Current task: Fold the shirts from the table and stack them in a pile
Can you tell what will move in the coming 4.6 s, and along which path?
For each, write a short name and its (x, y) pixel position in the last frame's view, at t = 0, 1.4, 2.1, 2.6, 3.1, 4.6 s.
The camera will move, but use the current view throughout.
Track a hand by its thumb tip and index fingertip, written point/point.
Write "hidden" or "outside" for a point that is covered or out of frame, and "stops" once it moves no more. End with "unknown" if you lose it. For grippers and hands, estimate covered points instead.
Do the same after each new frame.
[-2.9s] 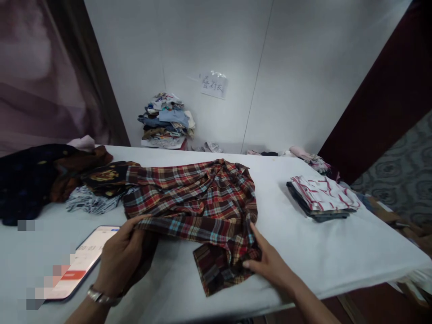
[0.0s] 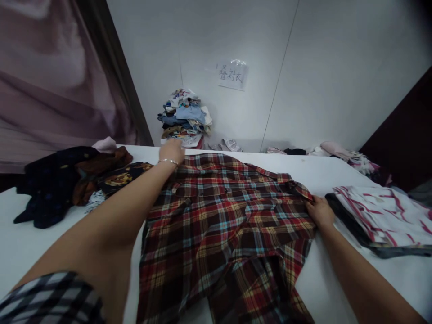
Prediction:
red and brown plaid shirt: (226, 225) (230, 248) (215, 211) (218, 203) (219, 213) (213, 226)
right hand: (307, 199)/(309, 198) outside/(422, 292) (306, 145)/(307, 148) (293, 208)/(294, 198) (326, 211)/(327, 220) (334, 240)/(325, 230)

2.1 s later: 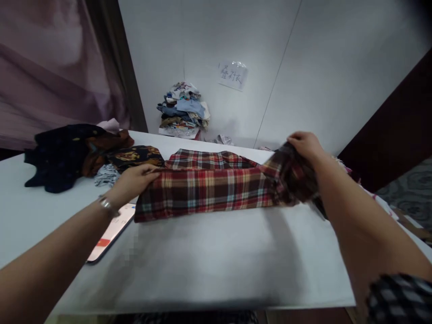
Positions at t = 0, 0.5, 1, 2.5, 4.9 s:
red and brown plaid shirt: (216, 184) (216, 184) (218, 190) (213, 198) (212, 193)
left hand: (158, 176)/(161, 176) (168, 190)/(158, 182) (159, 204)/(155, 193) (160, 205)/(158, 203) (192, 216)/(190, 221)
right hand: (289, 137)/(290, 141) (278, 192)/(279, 184) (302, 193)/(303, 201) (305, 213)/(300, 207) (308, 216)/(305, 209)

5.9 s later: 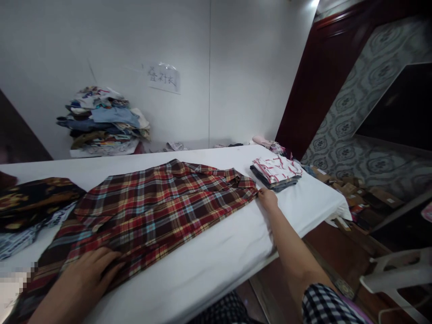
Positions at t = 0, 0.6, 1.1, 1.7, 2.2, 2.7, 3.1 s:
red and brown plaid shirt: (159, 212) (156, 213) (157, 216) (160, 218) (173, 213) (175, 216) (173, 219)
right hand: (259, 193)/(257, 194) (241, 202)/(242, 191) (224, 205)/(224, 193) (191, 220)/(189, 204) (187, 227)/(184, 212) (192, 172)/(188, 173) (182, 169)/(186, 169)

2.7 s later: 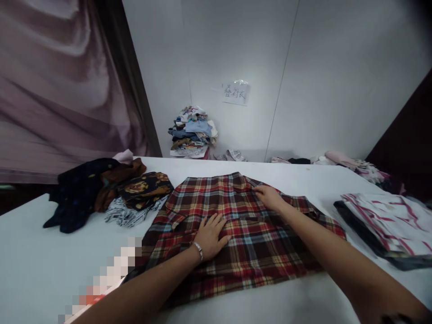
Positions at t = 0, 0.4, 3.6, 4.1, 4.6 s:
red and brown plaid shirt: (233, 234) (228, 232) (227, 242) stops
left hand: (229, 234)/(226, 220) (201, 184)/(201, 178) (189, 208)/(186, 202) (195, 209)/(196, 202) (219, 231)/(221, 207)
right hand: (255, 189)/(250, 188) (242, 181)/(245, 181) unknown

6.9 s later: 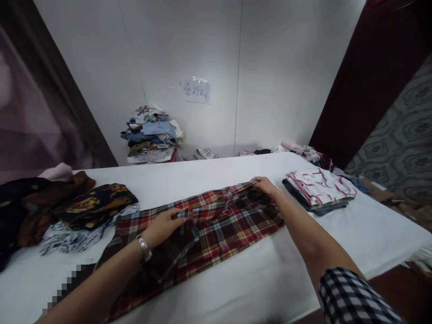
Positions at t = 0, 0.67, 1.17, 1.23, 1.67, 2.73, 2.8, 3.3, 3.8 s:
red and brown plaid shirt: (206, 229) (204, 232) (210, 231) (210, 232) (212, 230) (193, 235) (192, 235) (194, 233) (195, 230)
left hand: (186, 216)/(186, 213) (161, 229)/(167, 229) (173, 239)/(172, 241) (179, 239)/(173, 241) (161, 226)/(160, 231) (123, 216)/(120, 223) (122, 216)/(120, 223) (127, 218)/(126, 227) unknown
right hand: (251, 184)/(249, 183) (249, 183)/(256, 188) (250, 184)/(253, 187) (250, 184)/(253, 187) (252, 186)/(255, 188) (250, 183)/(247, 184) (250, 182)/(248, 183) (251, 180)/(251, 181) (234, 194)/(236, 186)

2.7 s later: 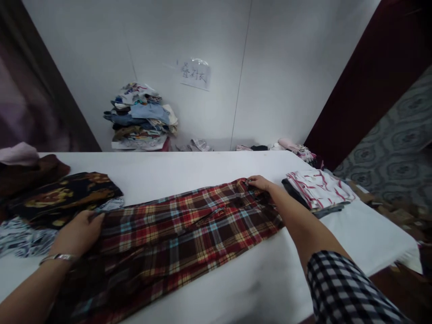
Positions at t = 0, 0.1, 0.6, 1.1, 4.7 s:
red and brown plaid shirt: (186, 236) (184, 235) (186, 234) (188, 229) (242, 219)
left hand: (101, 213)/(98, 221) (101, 213)/(98, 221) (107, 215)/(105, 226) unknown
right hand: (249, 182)/(246, 182) (249, 181)/(246, 182) (250, 178)/(249, 179) (232, 193)/(233, 184) (225, 208)/(219, 202)

